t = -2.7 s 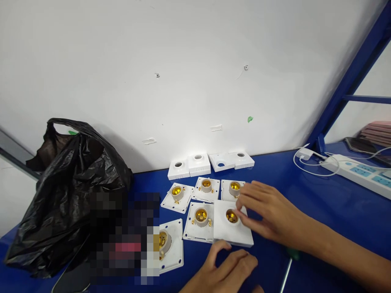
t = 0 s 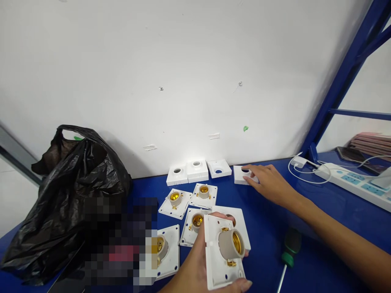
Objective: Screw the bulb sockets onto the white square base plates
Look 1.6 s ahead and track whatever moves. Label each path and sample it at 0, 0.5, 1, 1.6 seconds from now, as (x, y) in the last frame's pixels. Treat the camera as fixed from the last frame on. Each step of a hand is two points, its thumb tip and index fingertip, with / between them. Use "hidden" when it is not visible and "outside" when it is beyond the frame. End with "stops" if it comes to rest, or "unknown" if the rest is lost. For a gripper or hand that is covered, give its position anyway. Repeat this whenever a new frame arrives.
white base plate with brass socket: (225, 249) (223, 249) (218, 242) (212, 251)
white square cover with round hole: (245, 174) (247, 183) (240, 207) (235, 239)
left hand: (250, 288)/(230, 225) (248, 291)/(226, 222) outside/(225, 220) outside/(229, 218)
right hand: (243, 181)/(242, 171) (242, 185)/(249, 184) (240, 192)/(248, 207) (237, 237)/(250, 241)

